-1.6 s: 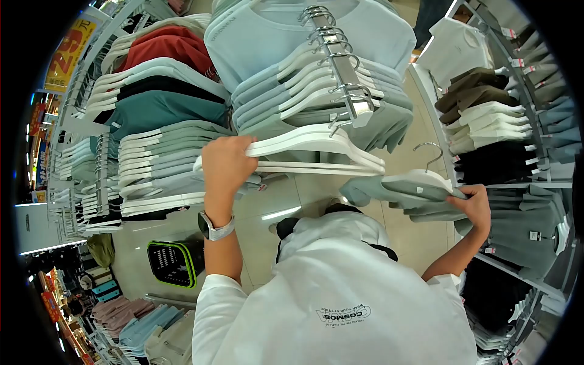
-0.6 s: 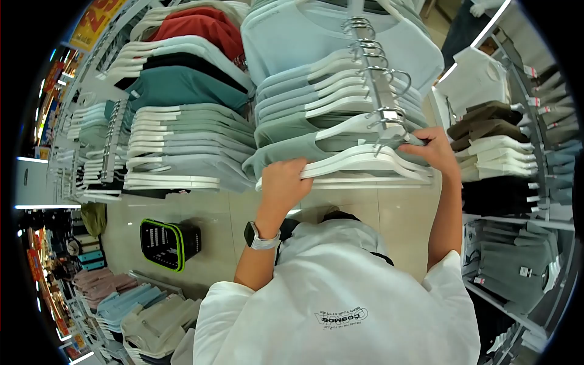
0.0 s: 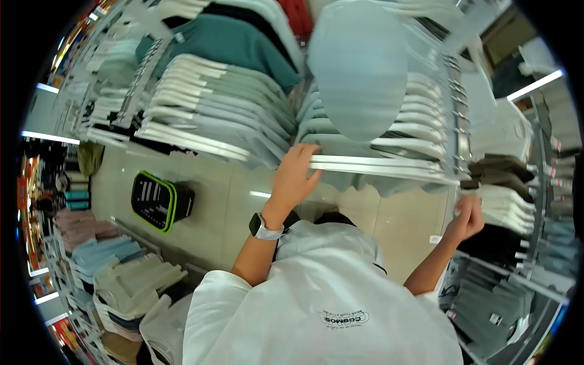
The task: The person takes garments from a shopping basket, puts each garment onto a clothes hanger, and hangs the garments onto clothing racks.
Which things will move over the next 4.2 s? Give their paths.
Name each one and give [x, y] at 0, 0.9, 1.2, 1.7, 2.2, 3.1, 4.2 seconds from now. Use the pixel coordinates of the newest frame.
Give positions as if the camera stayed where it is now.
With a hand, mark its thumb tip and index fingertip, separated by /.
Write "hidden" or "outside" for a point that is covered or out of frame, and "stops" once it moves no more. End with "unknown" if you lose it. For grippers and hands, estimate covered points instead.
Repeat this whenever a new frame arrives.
black T-shirt: hidden [172, 198] [172, 198] [172, 198] [172, 198] [172, 198] [130, 202]
left hand: [320, 166]/[317, 152] [162, 229]/[172, 234] [153, 228]/[159, 230] [132, 215]/[139, 216] [150, 208]/[154, 211] [157, 209]/[165, 205] [87, 215]/[96, 206]
right hand: [466, 199]/[459, 206] [174, 256]/[167, 246] [163, 251]/[156, 242] [128, 220]/[131, 219] [158, 202]/[158, 202] [155, 202]/[155, 201] [106, 208]/[105, 207]

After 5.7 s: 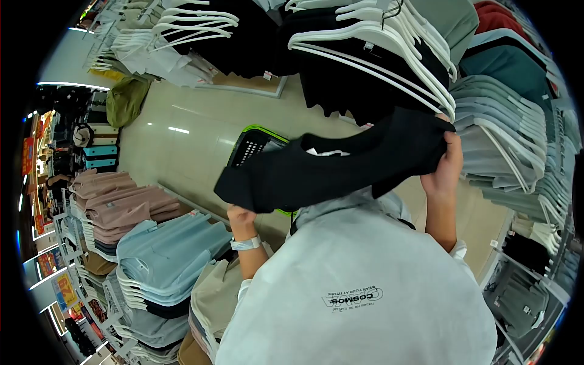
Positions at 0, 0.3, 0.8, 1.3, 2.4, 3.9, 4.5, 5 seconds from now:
black T-shirt: [342, 169] [361, 180] [393, 187] [379, 170] [339, 139] [365, 139] [368, 164] [357, 140]
white hanger: [379, 55] [379, 55] [379, 55] [379, 55] [376, 58] [438, 172] [417, 147] [412, 145]
left hand: [246, 209]/[241, 178] [219, 207]/[265, 200] [337, 218]/[331, 204] [312, 165]/[304, 168] [362, 124]/[355, 127] [391, 124]/[383, 127] [419, 136]/[392, 129] [411, 136]/[377, 130]
right hand: [446, 130]/[432, 118] [460, 138]/[448, 136] [477, 152]/[464, 164] [467, 166]/[458, 163] [407, 39]/[409, 43] [492, 183]/[493, 181] [449, 150]/[458, 150] [383, 156]/[390, 149]

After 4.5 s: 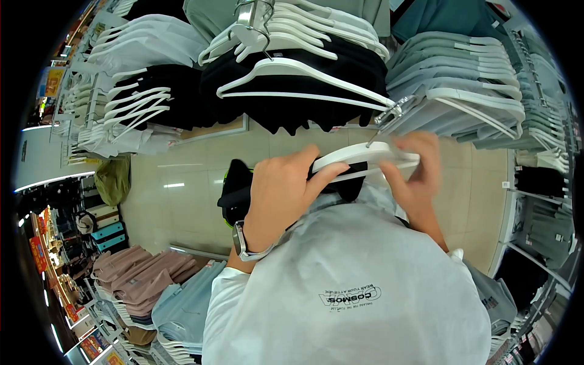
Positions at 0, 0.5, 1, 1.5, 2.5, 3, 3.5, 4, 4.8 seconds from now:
black T-shirt: [333, 181] [318, 158] [325, 170] [346, 161] [340, 167] [337, 172] [321, 169] [332, 154] [417, 168]
white hanger: [363, 157] [355, 157] [321, 155] [331, 168] [317, 184] [300, 175] [307, 144] [328, 126] [439, 142]
left hand: [339, 166]/[310, 170] [327, 172]/[293, 180] [274, 177]/[259, 182] [264, 185]/[258, 182] [271, 197]/[264, 178] [277, 183]/[264, 171] [261, 152]/[261, 150] [249, 127]/[249, 140] [272, 91]/[257, 79]
right hand: [380, 165]/[391, 159] [336, 176]/[342, 164] [382, 137]/[361, 137] [420, 134]/[403, 138] [406, 152]/[414, 152] [397, 176]/[397, 150] [383, 158]/[385, 145] [397, 145]/[405, 137] [474, 183]/[484, 190]

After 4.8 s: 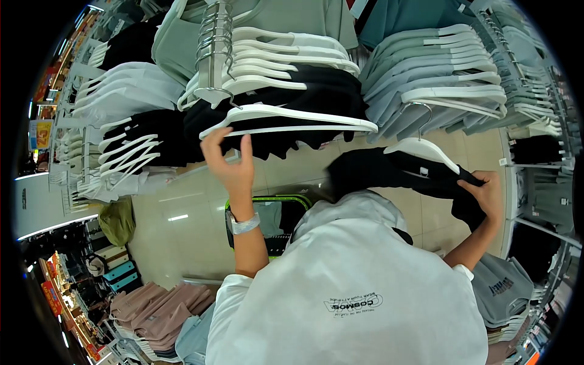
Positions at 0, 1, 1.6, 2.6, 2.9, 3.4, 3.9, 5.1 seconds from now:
black T-shirt: [406, 175] [320, 121] [284, 138] [288, 137] [289, 138] [295, 125] stops
white hanger: [420, 151] [280, 90] [253, 102] [247, 98] stops
white hanger: [274, 117] [268, 140] [263, 121] [264, 108] stops
left hand: [249, 136]/[232, 128] [250, 126]/[241, 140] [204, 142]/[200, 132] [196, 167]/[194, 169] [198, 174]/[196, 174] [276, 229]/[279, 229] [299, 232]/[298, 233] [288, 231]/[297, 225]
right hand: [463, 183]/[473, 187] [358, 110]/[373, 105] [319, 115]/[332, 109] [379, 113]/[380, 110] [378, 117]/[383, 117] [340, 202]/[341, 205] [295, 220]/[292, 218] [288, 221]/[288, 221]

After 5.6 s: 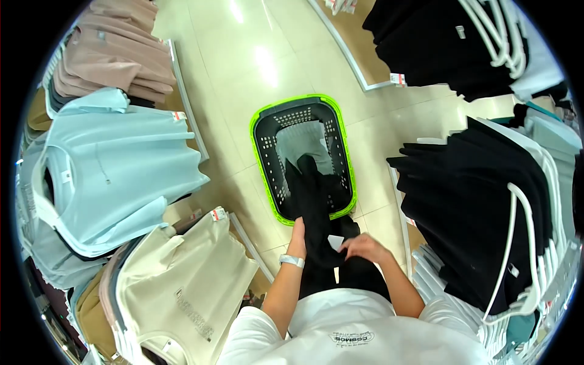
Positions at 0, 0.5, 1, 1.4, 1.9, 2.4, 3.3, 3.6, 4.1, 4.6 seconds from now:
black T-shirt with white tag: [315, 210] [379, 237] [403, 250] [389, 305] [389, 331] [394, 292] [392, 261] [379, 271] [366, 272] [330, 129]
left hand: [309, 216]/[319, 213] [355, 314]/[371, 279] [427, 330]/[437, 297] [393, 360]/[422, 339] outside [440, 344]/[440, 316] unknown
right hand: [350, 245]/[344, 250] [401, 252]/[388, 236] [407, 352]/[419, 333] [437, 356]/[436, 345] outside outside/[437, 363] outside outside outside outside/[463, 349]

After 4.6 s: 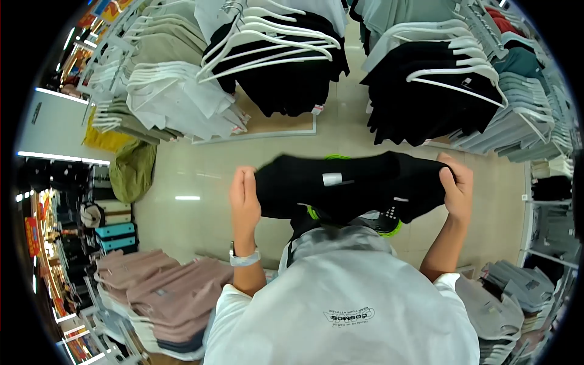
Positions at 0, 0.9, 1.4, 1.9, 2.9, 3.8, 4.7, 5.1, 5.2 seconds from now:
black T-shirt with white tag: [349, 185] [288, 150] [227, 100] [194, 82] [203, 74] [206, 66] [183, 78] [200, 95] [200, 95]
white hanger: hidden [258, 36] [258, 36] [254, 44] [364, 76] [271, 87] [244, 103] [233, 115] [233, 108]
left hand: [256, 174]/[258, 174] [222, 147]/[226, 141] [223, 110]/[230, 110] [188, 95]/[193, 91] [200, 71]/[200, 75] [198, 66]/[203, 66] [203, 73]/[198, 82] [198, 82]/[191, 89] [190, 79]/[186, 88]
right hand: [439, 169]/[436, 171] [365, 149]/[365, 155] [267, 19]/[266, 17] [252, 25]/[256, 21] [402, 61]/[411, 65] [268, 58]/[281, 56] [269, 95]/[273, 91] [256, 112]/[254, 109] [264, 110]/[261, 108]

